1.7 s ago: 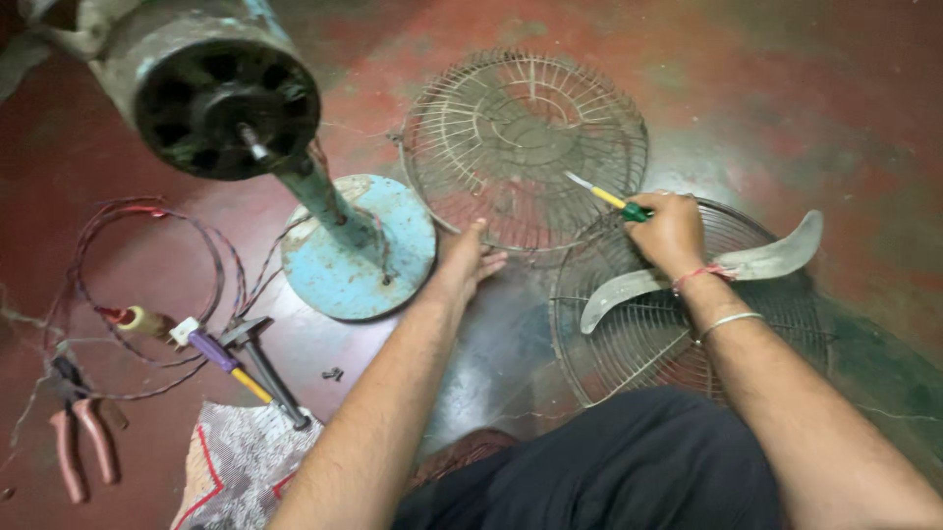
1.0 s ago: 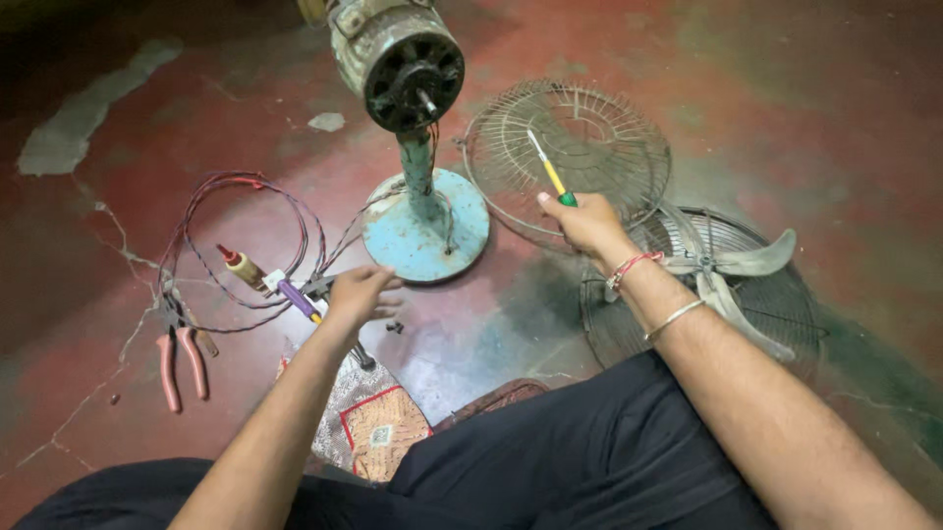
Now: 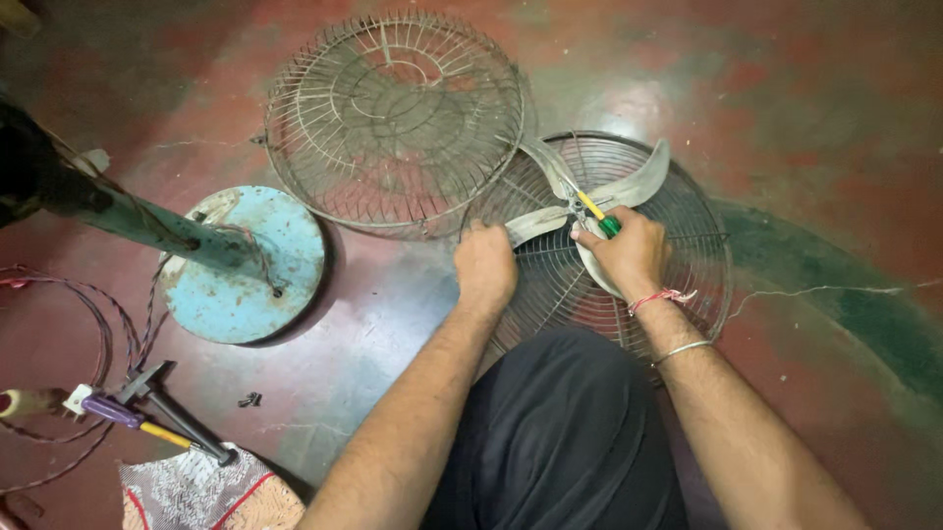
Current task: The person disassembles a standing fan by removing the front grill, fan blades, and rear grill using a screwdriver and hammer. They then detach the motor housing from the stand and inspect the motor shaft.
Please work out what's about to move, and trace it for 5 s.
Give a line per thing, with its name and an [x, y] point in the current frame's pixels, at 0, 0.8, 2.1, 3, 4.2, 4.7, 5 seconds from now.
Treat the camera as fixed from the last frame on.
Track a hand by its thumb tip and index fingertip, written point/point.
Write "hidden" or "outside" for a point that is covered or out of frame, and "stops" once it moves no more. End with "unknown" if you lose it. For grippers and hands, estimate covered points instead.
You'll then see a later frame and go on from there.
green and yellow screwdriver: [594, 209] [650, 228] [283, 376] hidden [248, 399] stops
dark wire fan grill: [597, 250] [588, 253] [508, 253] stops
grey fan blades: [579, 211] [621, 233] [583, 241] stops
left hand: [502, 248]/[496, 235] [530, 289]/[520, 252] [217, 420]/[212, 412] [86, 431]/[61, 411] outside outside [34, 398]/[44, 378]
right hand: [576, 232]/[605, 221] [618, 253]/[647, 250] [279, 409]/[297, 379] [62, 453]/[33, 433] outside [131, 403]/[105, 372] [186, 305]/[182, 259]

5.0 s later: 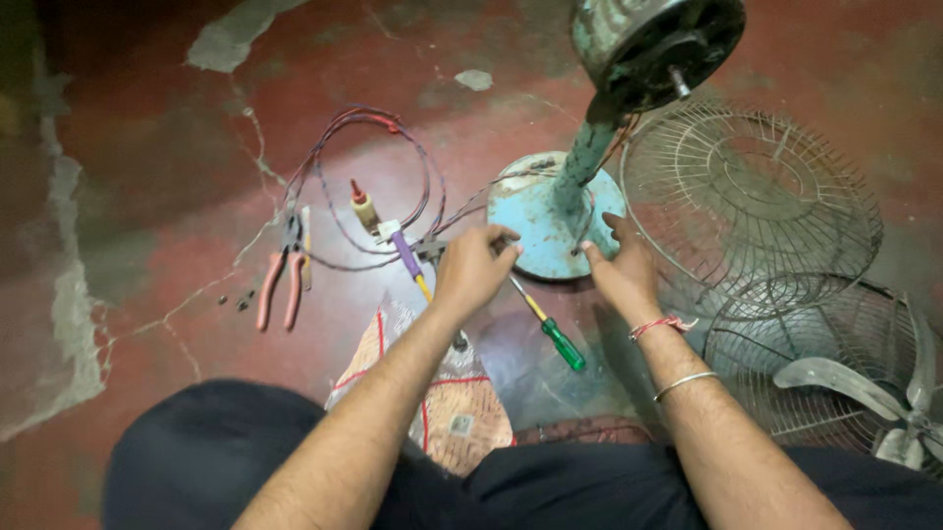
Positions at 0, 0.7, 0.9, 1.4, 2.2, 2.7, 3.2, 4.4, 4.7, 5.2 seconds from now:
blue fan stand with motor: [637, 74] [627, 89] [588, 100] [552, 139] [593, 143] [572, 134] [571, 129] [565, 119] stops
left hand: [519, 248]/[515, 237] [593, 184]/[577, 157] [568, 200]/[553, 169] [536, 241]/[521, 202] [568, 127]/[518, 38] [524, 104]/[510, 36] [519, 135]/[492, 59] [573, 146]/[486, 67] [513, 109]/[470, 33] [484, 105]/[486, 74]
right hand: [586, 246]/[605, 215] [566, 253]/[591, 199] [548, 270]/[571, 214] [526, 312]/[551, 250] [659, 161]/[696, 49] [609, 166]/[654, 66] [625, 162]/[660, 62] [637, 150]/[672, 65] [649, 163]/[659, 123] [628, 150]/[718, 75]

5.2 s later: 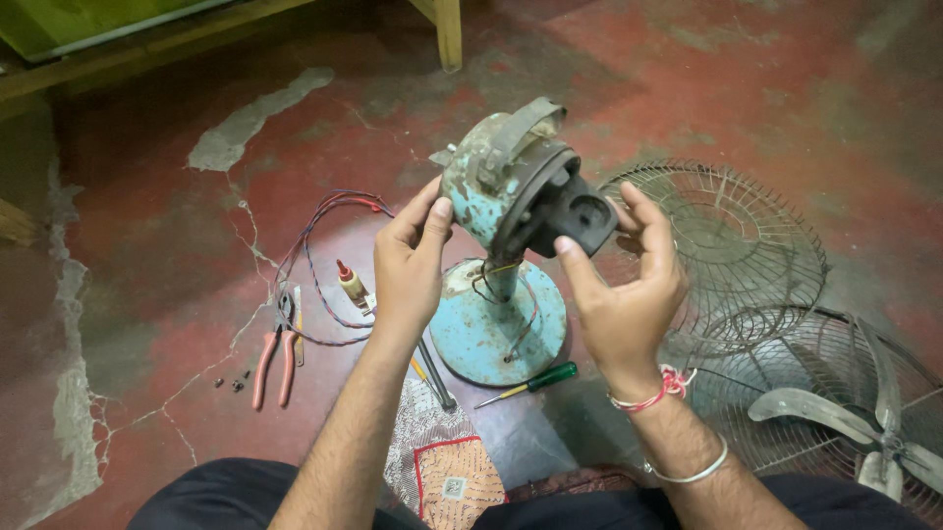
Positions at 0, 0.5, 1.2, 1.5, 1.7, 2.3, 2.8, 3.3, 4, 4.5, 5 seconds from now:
blue fan stand with motor: [516, 206] [519, 208] [522, 214] [531, 218] [534, 216] [532, 212] [529, 211] [532, 212] [521, 211] [519, 211] [526, 221]
left hand: [448, 204]/[451, 176] [461, 208]/[452, 166] [454, 206]/[468, 183] [457, 209]/[474, 215] [461, 206]/[483, 238] [481, 285]/[480, 287] [488, 298]/[483, 293] [518, 325]/[508, 309] [519, 291]/[515, 276] [429, 220]/[428, 194] [454, 228]/[457, 193]
right hand: [562, 241]/[624, 185] [517, 270]/[604, 211] [499, 290]/[592, 226] [504, 290]/[603, 205] [509, 285]/[604, 206] [517, 281]/[608, 208] [539, 275]/[606, 201] [549, 276]/[607, 197] [571, 257]/[592, 197] [610, 222]/[653, 188] [572, 258]/[592, 220]

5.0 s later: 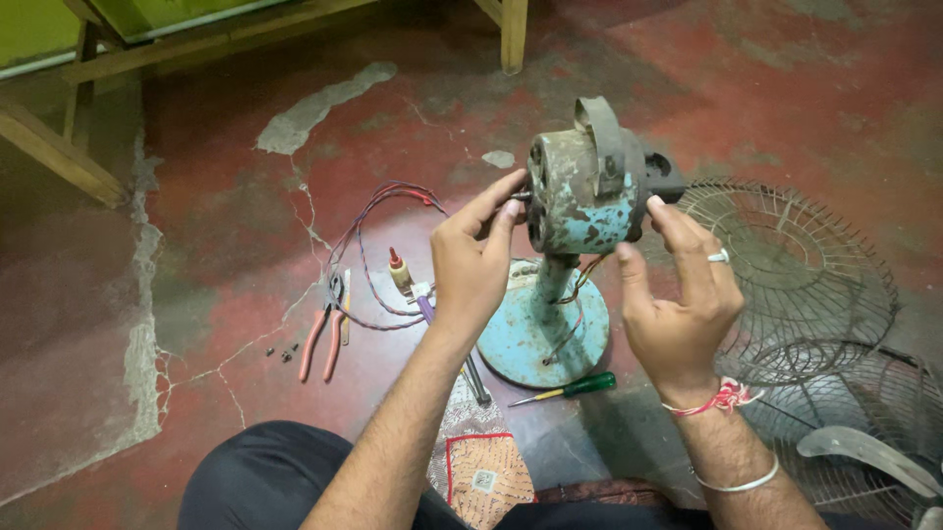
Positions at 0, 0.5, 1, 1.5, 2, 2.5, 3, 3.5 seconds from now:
left hand: [514, 206]/[519, 173] [524, 207]/[507, 205] [526, 219]/[501, 229] [533, 226]/[517, 226] [531, 225]/[519, 229] [525, 215]/[505, 162] [530, 206]/[507, 164] [531, 217]/[507, 154]
right hand: [630, 241]/[656, 205] [596, 256]/[662, 189] [576, 259]/[663, 178] [571, 261]/[662, 176] [572, 260]/[661, 175] [578, 262]/[662, 176] [636, 239]/[663, 170] [627, 232]/[654, 177]

